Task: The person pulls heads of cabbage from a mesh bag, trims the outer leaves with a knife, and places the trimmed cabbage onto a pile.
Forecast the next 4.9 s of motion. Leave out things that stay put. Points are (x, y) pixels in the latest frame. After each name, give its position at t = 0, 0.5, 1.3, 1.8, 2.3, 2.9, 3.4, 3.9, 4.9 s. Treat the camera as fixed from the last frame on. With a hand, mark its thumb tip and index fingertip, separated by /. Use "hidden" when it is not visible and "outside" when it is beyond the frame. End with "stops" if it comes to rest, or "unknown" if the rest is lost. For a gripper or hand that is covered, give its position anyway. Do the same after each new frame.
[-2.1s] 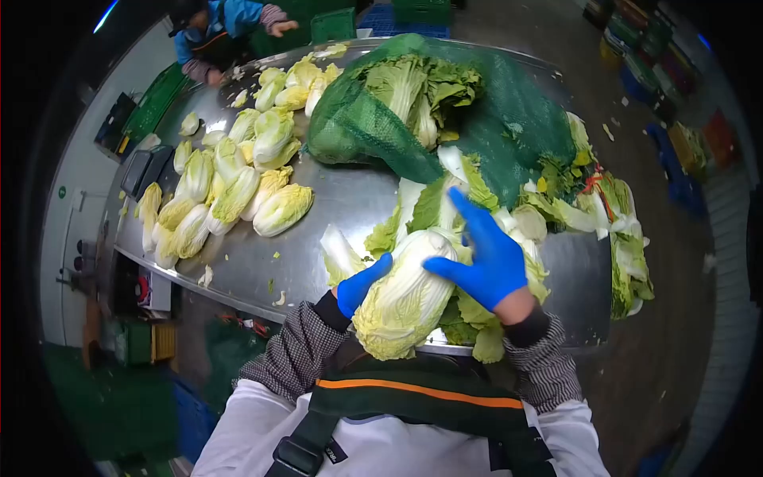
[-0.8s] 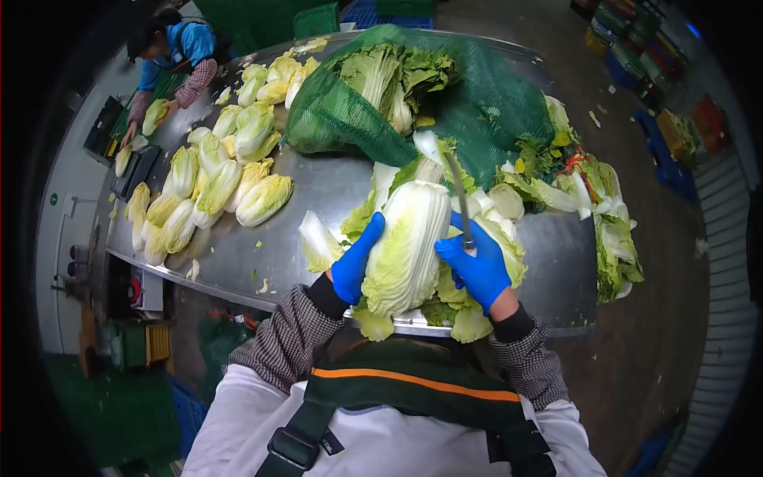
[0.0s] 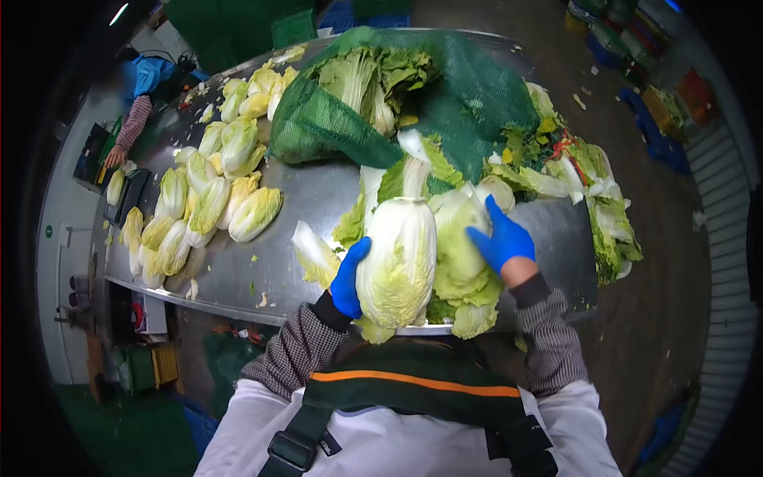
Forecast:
curved steel knife: (437, 228) (437, 207) (419, 209) (473, 213) (399, 230) (435, 200) (429, 213) (476, 207) (437, 186)
pale napa cabbage head: (397, 262) (407, 260) (392, 256) (378, 272) (384, 272) (392, 255) (395, 272) (389, 245) (381, 229)
left hand: (366, 240)/(399, 234) (409, 249)/(406, 222) (388, 232)/(397, 213) (352, 222)/(412, 233) (390, 255)/(399, 224) (363, 212)/(393, 216) (371, 229)/(401, 233) (365, 211)/(387, 208) (336, 196)/(371, 194)
right hand: (474, 226)/(490, 194) (434, 262)/(444, 222) (411, 263)/(427, 220) (469, 230)/(471, 203) (442, 249)/(436, 231) (428, 241)/(430, 215) (430, 264)/(425, 226) (465, 239)/(481, 204) (426, 230)/(446, 186)

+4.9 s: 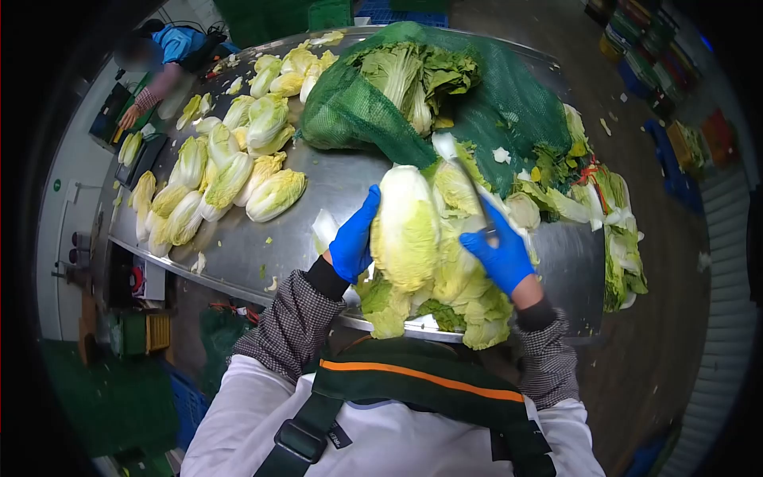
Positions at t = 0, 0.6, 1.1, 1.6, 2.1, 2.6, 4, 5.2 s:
curved steel knife: (476, 198) hidden hidden hidden (577, 225) (543, 224) (541, 229) (525, 246)
pale napa cabbage head: (405, 229) (228, 162) (197, 160) stops
leafy napa cabbage head: (434, 89) (434, 89) (434, 89) (447, 82) (458, 86) (464, 223) (496, 239) (475, 241)
heap of loose cabbage leaves: (453, 244) (452, 237) (546, 233) (614, 226) (615, 240) stops
left hand: (376, 193)/(409, 195) (204, 166)/(228, 160) (460, 161)/(460, 125) (471, 85)/(451, 61) (470, 73)/(471, 59) (443, 264)/(462, 238) (495, 245)/(491, 213) (418, 205)/(414, 169)
right hand: (460, 240)/(484, 198) (371, 285)/(372, 232) (507, 275)/(516, 260) (614, 234)/(625, 237) (573, 240)/(574, 233) (536, 239)/(538, 230) (537, 240)/(540, 234) (516, 256)/(525, 248)

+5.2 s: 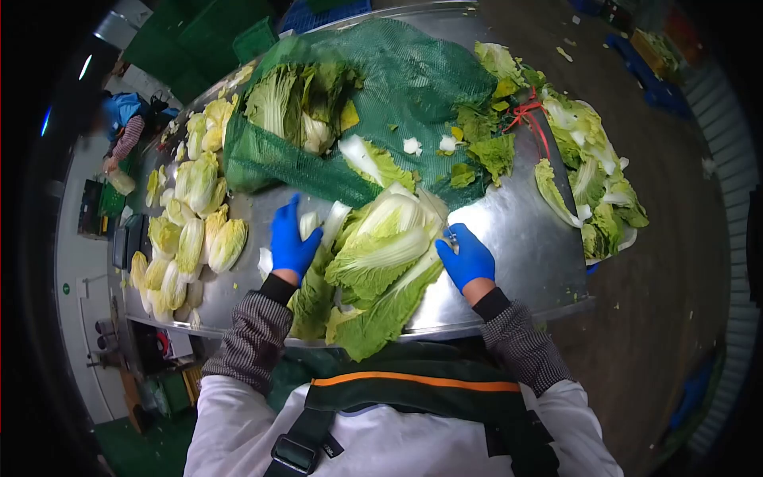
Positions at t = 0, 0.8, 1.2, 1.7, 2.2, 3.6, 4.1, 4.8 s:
curved steel knife: (446, 229) (453, 215) (395, 205) (388, 167) (411, 190) (437, 188) (413, 189) (396, 213)
leafy napa cabbage head: (384, 242) (382, 234) (378, 244) (372, 245) (367, 264) (382, 261) (385, 251) (361, 256)
left hand: (315, 227)/(296, 196) (356, 217)/(377, 202) (365, 228)/(352, 190) (316, 193)/(359, 179) (329, 220)/(354, 209) (355, 226)/(368, 207) (342, 210)/(380, 202) (328, 238)/(350, 221)
right hand: (434, 245)/(450, 230) (438, 247)/(463, 203) (395, 250)/(411, 202) (381, 232)/(400, 172) (402, 246)/(413, 208) (437, 239)/(432, 207) (400, 245)/(422, 196) (400, 245)/(392, 209)

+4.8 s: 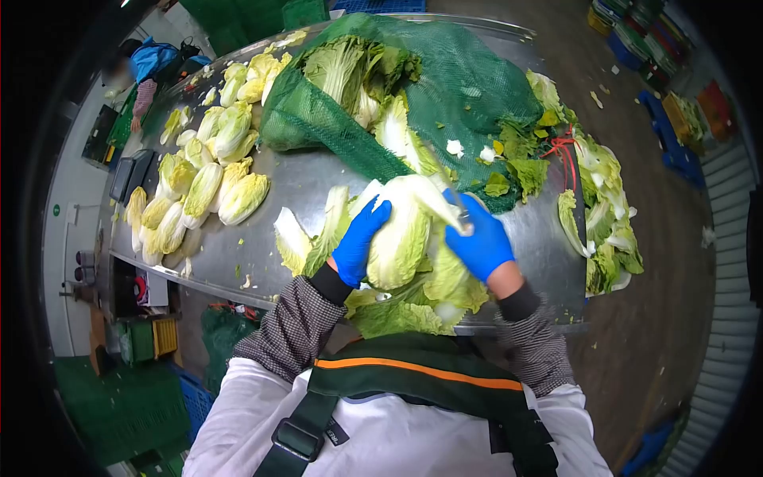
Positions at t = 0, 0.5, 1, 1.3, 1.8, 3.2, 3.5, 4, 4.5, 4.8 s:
curved steel knife: (453, 200) (427, 176) (385, 182) (329, 260) (514, 219) hidden (457, 181) (470, 187) (460, 192) (456, 194)
leafy napa cabbage head: (399, 235) (390, 234) (364, 236) (215, 140) (246, 132) stops
leafy napa cabbage head: (336, 72) (336, 72) (336, 72) (336, 72) (336, 72) (341, 190) (371, 189) (424, 200) (425, 195) (429, 208)
heap of loose cabbage leaves: (417, 292) (417, 292) (417, 292) (405, 245) (516, 217) (606, 213) stops
left hand: (386, 207)/(405, 197) (366, 206)/(389, 198) (329, 226)/(349, 214) (190, 163)/(215, 149) (377, 152)/(351, 147) (319, 179)/(310, 181) (380, 209)/(340, 161) (420, 226)/(409, 168) (422, 214)/(419, 166) (425, 228)/(428, 189)
right hand: (449, 231)/(449, 195) (415, 218)/(420, 205) (374, 221)/(384, 205) (352, 291)/(347, 250) (514, 239)/(516, 215) (378, 195)/(381, 195) (447, 207)/(441, 200) (478, 205)/(478, 200) (470, 201)/(470, 201) (470, 216)/(474, 214)

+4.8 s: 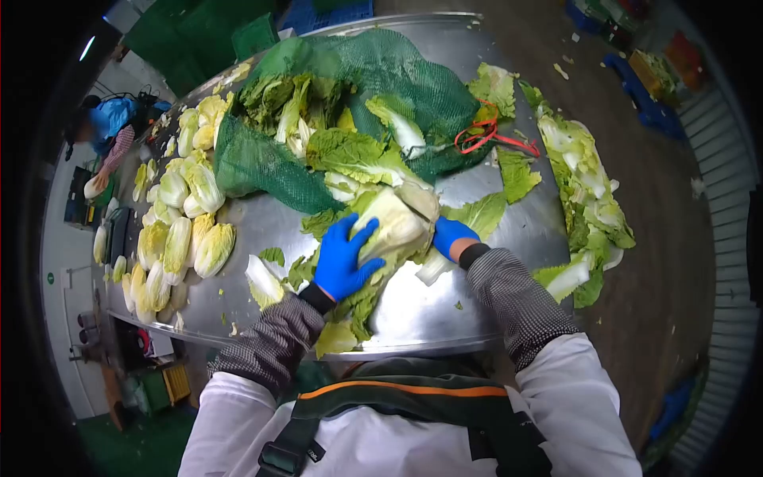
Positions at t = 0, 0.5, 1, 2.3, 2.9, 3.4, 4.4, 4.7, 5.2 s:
curved steel knife: (416, 210) (441, 218) (431, 219) (438, 226) (427, 211) (454, 232) (360, 231) (384, 215) (342, 219)
leafy napa cabbage head: (381, 238) (384, 250) (384, 258) (387, 264) (395, 262) (412, 266) (342, 274) (357, 295) (322, 295)
left hand: (380, 260)/(375, 221) (334, 235)/(315, 219) (378, 252)/(365, 224) (344, 224)/(334, 185) (405, 245)/(390, 216) (436, 262)/(407, 204) (347, 263)/(307, 209) (338, 267)/(332, 223) (269, 243)/(323, 228)
right hand: (434, 232)/(439, 227) (457, 246)/(463, 241) (419, 266)/(436, 252) (429, 277)/(436, 257) (417, 239)/(436, 224) (444, 272)/(451, 251) (367, 279)/(377, 223) (389, 277)/(393, 241) (337, 291)/(361, 243)

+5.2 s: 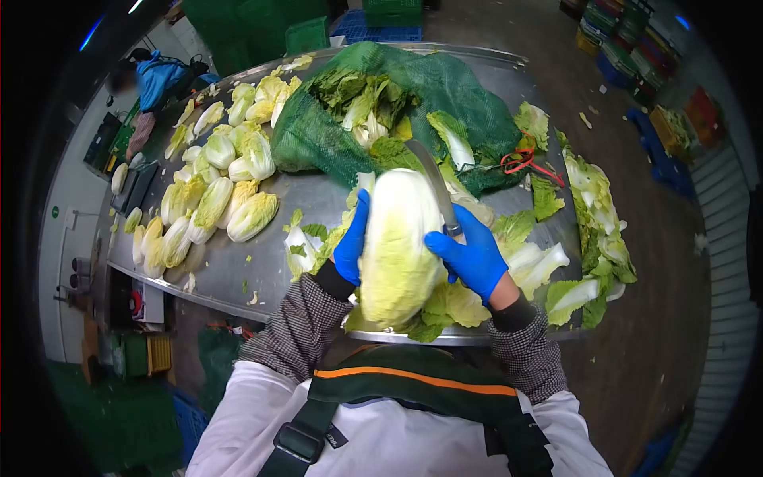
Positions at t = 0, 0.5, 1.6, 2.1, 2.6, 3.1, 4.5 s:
curved steel knife: (436, 185) (460, 205) (376, 201) (499, 193) (423, 210) (431, 217) (492, 203)
leafy napa cabbage head: (401, 248) (330, 261) (334, 269) (349, 252) (391, 269) (404, 271) (404, 276)
left hand: (363, 192)/(409, 194) (303, 210)/(363, 215) (301, 224)/(346, 222) (305, 208)/(345, 204) (367, 231)/(387, 227) (383, 234)/(401, 229) (374, 229)/(410, 226)
right hand: (427, 239)/(438, 212) (445, 247)/(449, 231) (360, 250)/(386, 190) (465, 239)/(470, 210) (413, 249)/(420, 229) (435, 257)/(437, 223) (483, 235)/(498, 200)

